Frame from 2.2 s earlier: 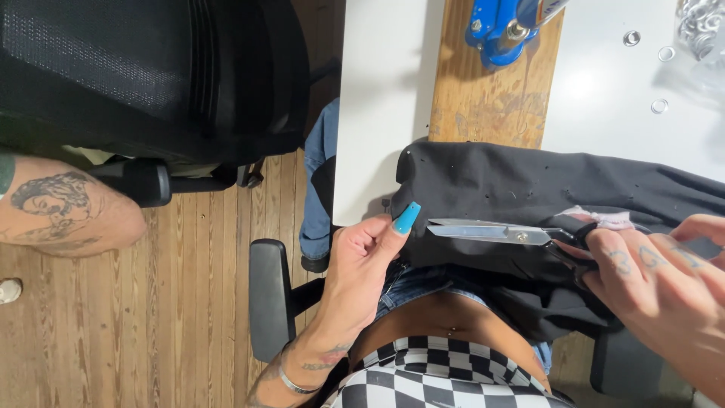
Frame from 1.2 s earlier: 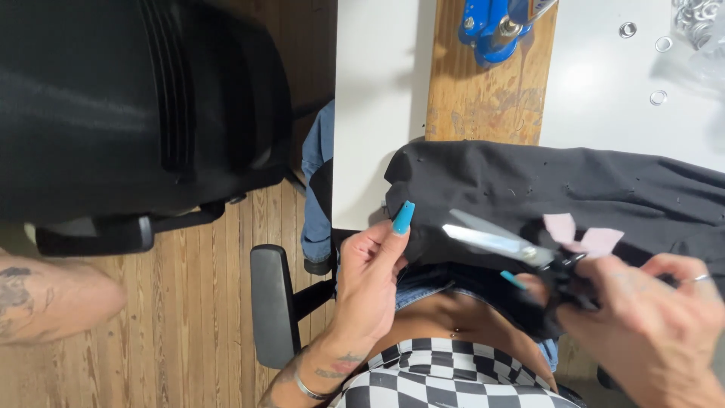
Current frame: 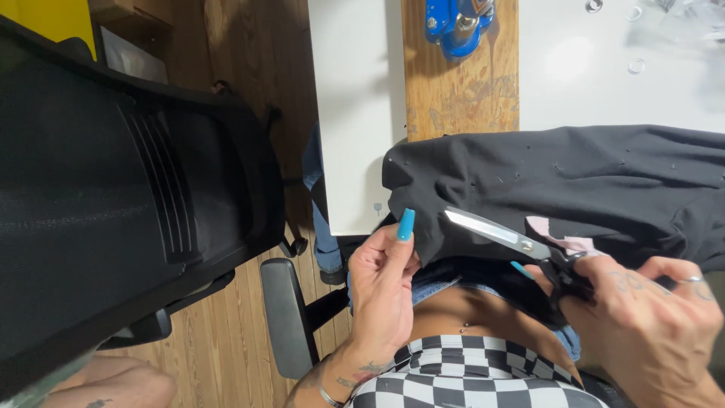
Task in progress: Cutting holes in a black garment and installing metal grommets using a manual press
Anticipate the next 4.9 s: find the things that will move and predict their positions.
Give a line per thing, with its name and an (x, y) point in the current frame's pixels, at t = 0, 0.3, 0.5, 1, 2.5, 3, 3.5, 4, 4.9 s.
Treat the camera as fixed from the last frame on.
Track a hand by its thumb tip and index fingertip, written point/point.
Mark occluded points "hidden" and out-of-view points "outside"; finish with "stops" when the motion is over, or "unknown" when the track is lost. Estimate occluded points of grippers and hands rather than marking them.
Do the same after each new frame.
black-handled scissors with pink ribbon: (528, 245) (530, 262) (530, 277) (522, 279) (543, 263) (526, 282) (522, 280) (516, 279) (526, 271)
black garment: (544, 195) (543, 195) (552, 198) (546, 201) (550, 202) (551, 205) (554, 209) (553, 209) (574, 209)
left hand: (407, 234)/(418, 235) (418, 235)/(396, 279) (419, 247)/(418, 281) (418, 248)/(423, 262) (411, 247)/(412, 244) (411, 253)/(398, 233) (406, 243)/(377, 219) (407, 256)/(391, 228) (428, 254)/(411, 226)
right hand: (528, 266)/(582, 266) (588, 291)/(587, 277) (537, 297)/(590, 298) (545, 296)/(580, 308) (604, 314)/(597, 297) (519, 309)/(578, 305) (514, 298)/(580, 312) (518, 299)/(573, 303) (579, 288)/(585, 298)

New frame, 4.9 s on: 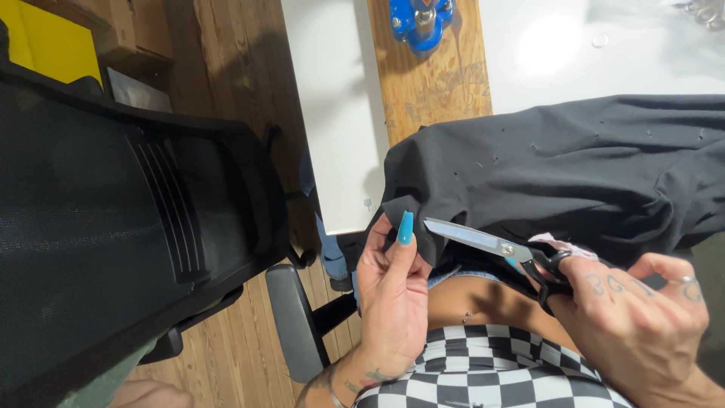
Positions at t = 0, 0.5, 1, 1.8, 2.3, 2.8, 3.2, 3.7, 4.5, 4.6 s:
black-handled scissors with pink ribbon: (509, 248) (522, 249) (511, 248) (589, 202) (593, 137) (605, 139) (622, 130) (639, 125) (589, 210) (592, 216)
black garment: (544, 181) (537, 183) (537, 182) (522, 189) (500, 156) (498, 151) (507, 168) (508, 162) (516, 168) (508, 169)
left hand: (410, 239)/(393, 215) (409, 239)/(401, 219) (412, 241)/(404, 219) (367, 227)/(367, 207) (399, 193)/(392, 174) (418, 188)/(397, 165) (419, 229)/(404, 222) (401, 211)/(413, 192) (363, 201)/(398, 179) (369, 205)/(408, 186)
right hand: (560, 259)/(567, 268) (515, 276)/(569, 259) (533, 255)/(574, 266) (562, 236)/(621, 240) (546, 178)/(586, 175) (557, 180)/(599, 171) (572, 175)/(608, 164) (584, 179)/(609, 158) (633, 221)/(666, 211) (648, 233)/(667, 216)

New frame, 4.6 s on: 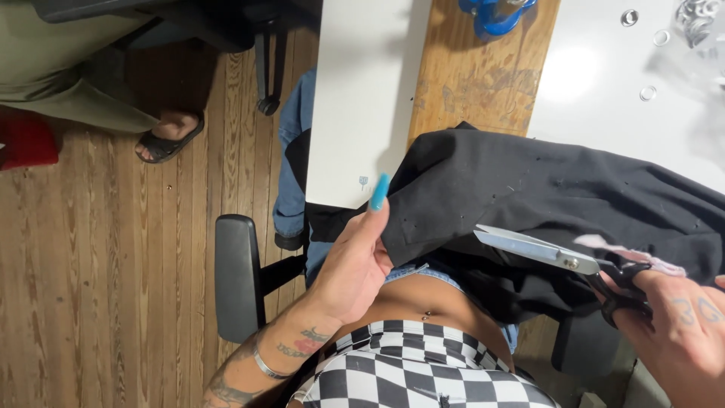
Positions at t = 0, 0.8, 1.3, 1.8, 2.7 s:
black garment: (542, 209) (543, 208) (546, 211) (561, 221) (565, 222)
left hand: (380, 198)/(421, 186) (398, 214)/(374, 241) (400, 212)/(371, 241) (410, 218)/(379, 253) (430, 224)/(459, 215)
right hand: (614, 292)/(637, 284) (630, 276)/(634, 274) (638, 280)/(646, 271) (556, 280)/(608, 291) (553, 283)/(602, 289)

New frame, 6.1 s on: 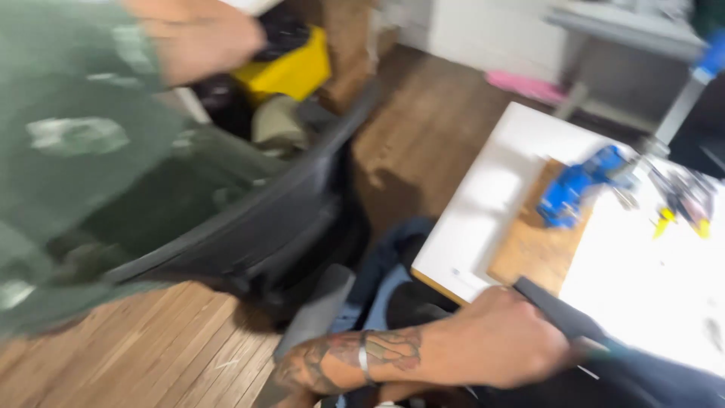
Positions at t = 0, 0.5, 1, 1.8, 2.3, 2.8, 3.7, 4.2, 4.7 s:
black garment: (623, 368) (564, 405) outside (407, 382) (551, 349) (519, 318) (532, 317) (548, 302) (549, 277)
left hand: (557, 349)/(603, 344) (502, 349)/(466, 351) (282, 338)/(274, 342) (313, 304)/(322, 317) (531, 301)/(507, 310) (545, 270)/(523, 275) (558, 241)/(552, 230) (562, 237)/(557, 243) (559, 192)/(553, 207)

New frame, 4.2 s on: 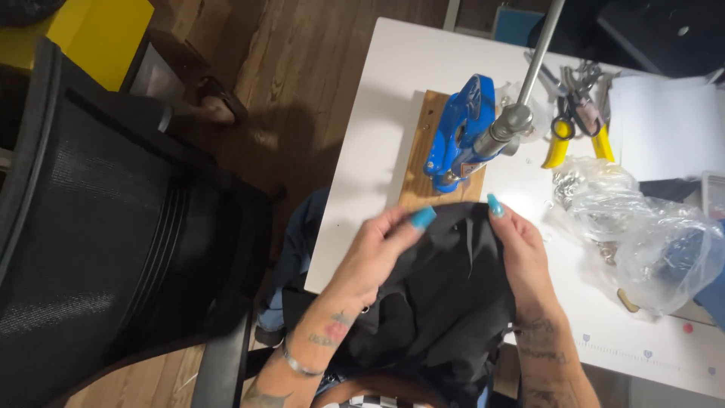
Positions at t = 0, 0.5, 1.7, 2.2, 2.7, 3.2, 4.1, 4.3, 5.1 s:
black garment: (436, 295) (434, 258) (425, 272) (430, 270) (436, 274) (428, 277) (418, 282) (418, 277) (423, 277)
left hand: (432, 217)/(432, 219) (424, 142)/(423, 162) (456, 189)/(461, 164) (453, 183)/(456, 165) stops
right hand: (490, 212)/(480, 224) (494, 157)/(485, 173) (474, 170)/(481, 192) (473, 170)/(477, 193) (560, 232)/(573, 226) (501, 346)/(514, 308) (527, 263)/(534, 254) (531, 243)/(532, 238) (533, 236)/(538, 230)

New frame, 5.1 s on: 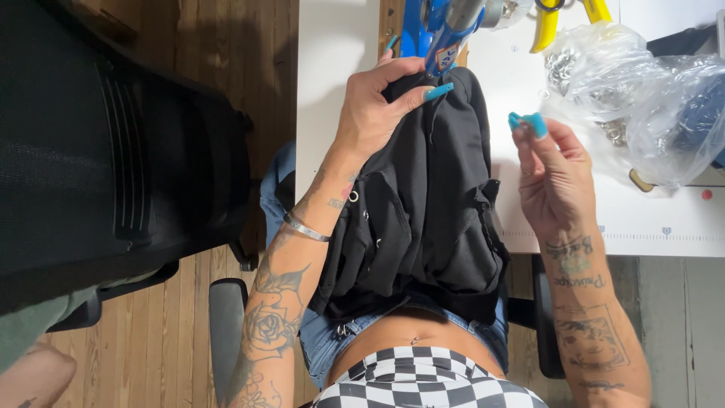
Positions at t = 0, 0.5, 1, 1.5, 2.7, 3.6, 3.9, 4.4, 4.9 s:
black garment: (417, 204) (414, 208) (415, 207) (415, 207) (412, 209) (397, 229) (398, 227) (398, 226) (398, 211)
right hand: (533, 129)/(538, 122) (490, 151)/(500, 135) (471, 160)/(529, 121) (490, 92)/(499, 80) (511, 79)/(509, 77) (430, 68)/(428, 58) (432, 85)/(429, 66) (422, 87)/(429, 73) (414, 76)/(424, 64)

